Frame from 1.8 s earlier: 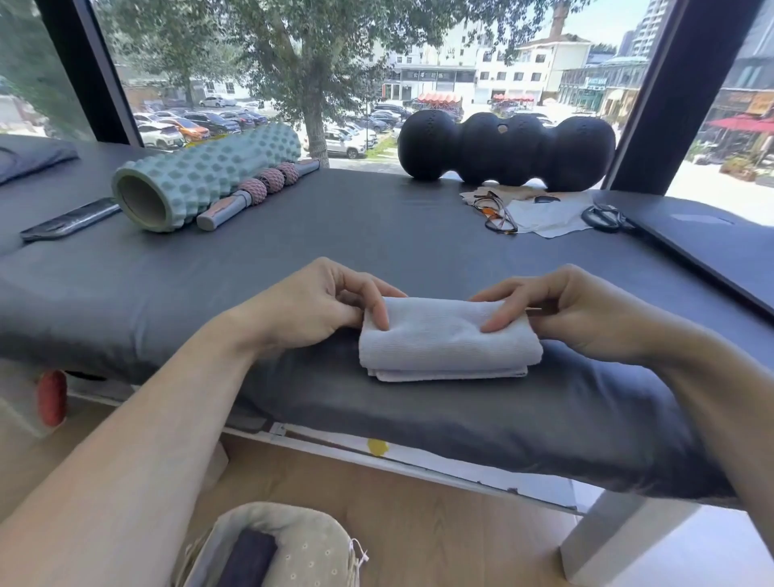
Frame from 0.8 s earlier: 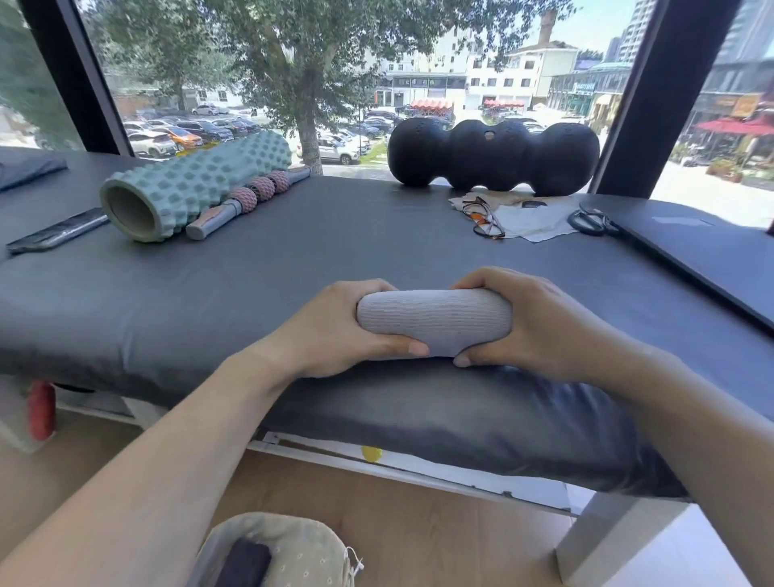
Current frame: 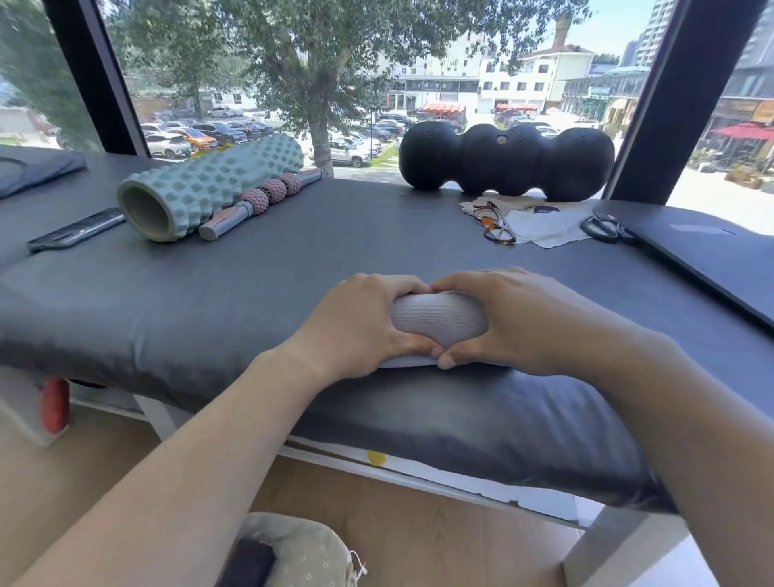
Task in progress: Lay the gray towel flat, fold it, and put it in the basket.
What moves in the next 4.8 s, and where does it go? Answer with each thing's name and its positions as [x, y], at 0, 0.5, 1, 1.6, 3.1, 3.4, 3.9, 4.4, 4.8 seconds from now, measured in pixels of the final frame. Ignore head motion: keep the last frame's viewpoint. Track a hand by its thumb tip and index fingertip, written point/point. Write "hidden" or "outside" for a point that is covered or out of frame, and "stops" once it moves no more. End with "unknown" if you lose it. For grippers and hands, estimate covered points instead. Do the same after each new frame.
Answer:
light gray towel: [438, 322] [452, 299] [451, 310] [445, 303] [442, 284] [417, 331] [198, 521] outside outside
left hand: [450, 351]/[438, 305] [438, 331]/[415, 293] [432, 337]/[409, 319] [456, 280]/[452, 278] [423, 240]/[415, 226] [396, 230]/[398, 242] [235, 366]/[235, 365] [180, 502]/[173, 494] [169, 519]/[174, 498]
right hand: [433, 362]/[425, 292] [473, 337]/[471, 292] [483, 332]/[478, 293] [455, 295]/[450, 263] [463, 322]/[469, 286] [430, 321]/[434, 344] [246, 494]/[266, 461] [183, 580]/[196, 570] [264, 570]/[283, 557]

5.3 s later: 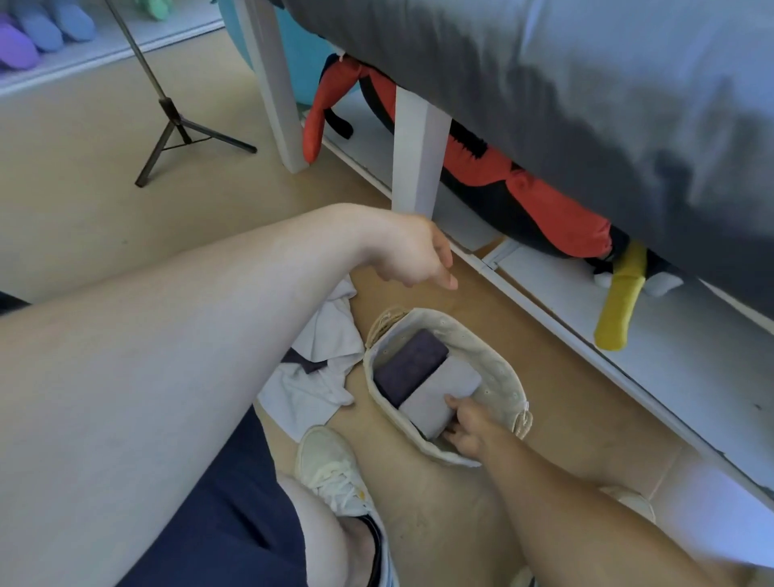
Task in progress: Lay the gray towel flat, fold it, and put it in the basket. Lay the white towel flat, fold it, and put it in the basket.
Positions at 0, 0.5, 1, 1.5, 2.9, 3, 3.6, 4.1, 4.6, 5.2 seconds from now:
light gray towel: [438, 395] [435, 392] [433, 392] [454, 383] stops
white towel: [330, 327] [330, 327] [330, 327] [330, 327] [441, 403] [598, 474] outside outside hidden outside
left hand: [458, 280]/[451, 265] [440, 285]/[433, 269] [429, 283]/[422, 265] [351, 258]/[351, 244] [472, 248]/[419, 253] [605, 257]/[479, 241] outside outside unknown
right hand: [443, 398]/[445, 397] [439, 391]/[438, 397] [444, 382]/[470, 364] [362, 360]/[359, 354] [458, 187]/[456, 227] [604, 225]/[636, 228] unknown

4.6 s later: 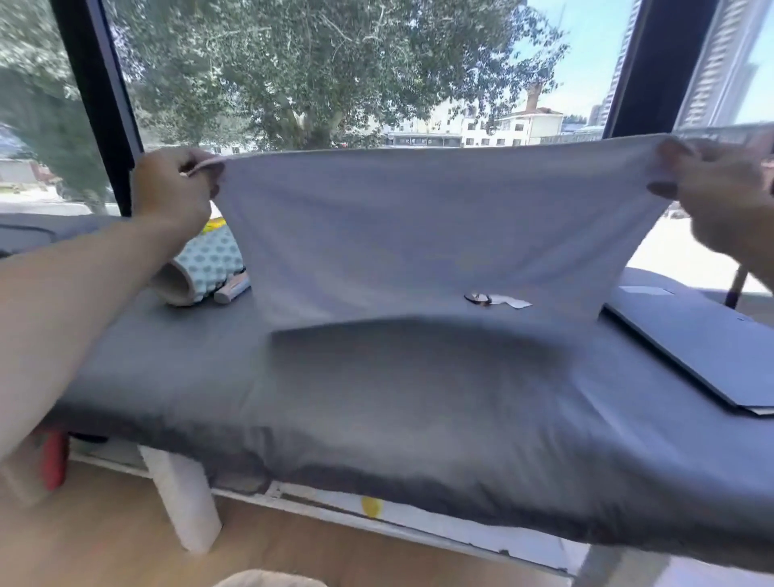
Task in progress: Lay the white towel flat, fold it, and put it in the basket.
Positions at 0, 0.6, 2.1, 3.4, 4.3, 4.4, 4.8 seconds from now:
white towel: [429, 236] [428, 364] [428, 377] [428, 370] [416, 371] [414, 372] [421, 371]
left hand: [223, 165]/[226, 165] [212, 380]/[212, 379] [279, 344]/[248, 323] [331, 317]/[318, 301] [360, 326]/[332, 300] [359, 325]/[331, 299] [335, 309]/[309, 298]
right hand: [662, 128]/[662, 150] [640, 406]/[656, 424] [545, 379]/[572, 359] [595, 331]/[585, 320] [531, 301]/[517, 284] [461, 315]/[454, 305] [549, 326]/[564, 314]

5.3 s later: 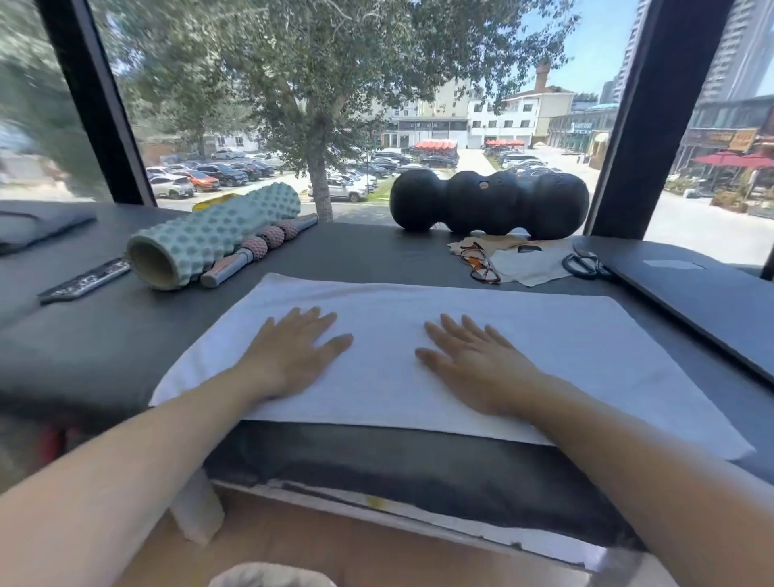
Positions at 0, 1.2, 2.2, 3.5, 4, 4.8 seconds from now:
white towel: [423, 351] [422, 358] [402, 356] [322, 367] [319, 376] [431, 430]
left hand: [346, 335]/[337, 313] outside/[701, 413] [479, 297]/[495, 304] [161, 379]/[166, 405] [174, 389]/[169, 399] [296, 329]/[299, 335]
right hand: [425, 354]/[426, 322] [612, 317]/[633, 326] [526, 201]/[519, 192] [294, 263]/[307, 269] [286, 281]/[300, 284] [480, 318]/[496, 326]

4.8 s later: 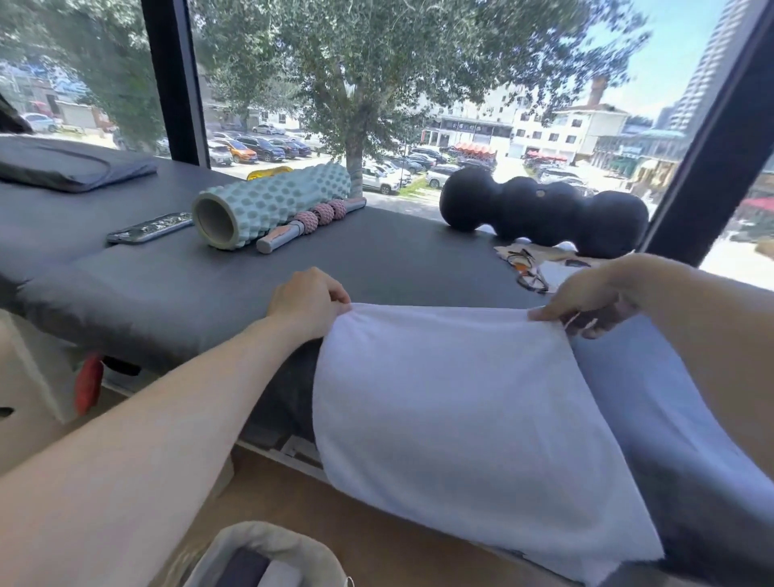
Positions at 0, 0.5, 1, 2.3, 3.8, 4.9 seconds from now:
white towel: [466, 424] [476, 411] [471, 405] [474, 393] [485, 370] [522, 388]
left hand: [347, 305]/[349, 311] [373, 298]/[355, 308] [364, 283]/[358, 285] [373, 281]/[371, 282] [472, 467]/[473, 383] [395, 316]/[382, 345]
right hand: [529, 323]/[544, 333] [534, 322]/[558, 319] [526, 294]/[533, 312] [539, 301]/[549, 299] [479, 456]/[474, 375] [638, 373]/[641, 392]

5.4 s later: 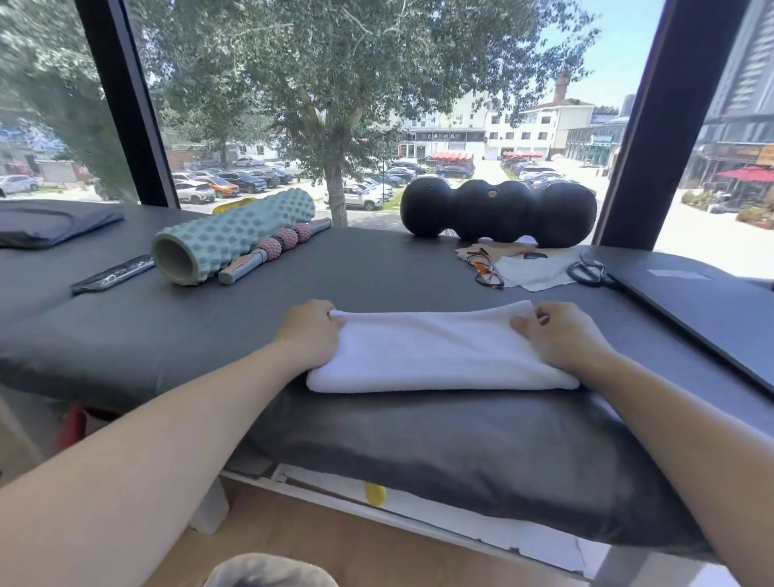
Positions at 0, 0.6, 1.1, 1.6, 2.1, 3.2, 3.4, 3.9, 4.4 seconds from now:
white towel: [435, 351] [436, 351] [443, 349] [438, 353] [436, 354] [448, 352] [467, 349] [425, 348] [391, 364]
left hand: [337, 315]/[328, 333] [344, 323]/[329, 332] [416, 303]/[414, 291] [385, 342]/[371, 313] [444, 362]/[434, 325] [450, 371]/[424, 322] [432, 357]/[400, 314] [367, 294]/[370, 298] [346, 286]/[364, 317]
right hand: [517, 318]/[531, 338] [512, 329]/[541, 345] [494, 301]/[479, 274] [495, 344]/[508, 323] [461, 371]/[466, 336] [500, 342]/[542, 342] [529, 332]/[569, 338] [420, 289]/[433, 287] [360, 319]/[365, 331]

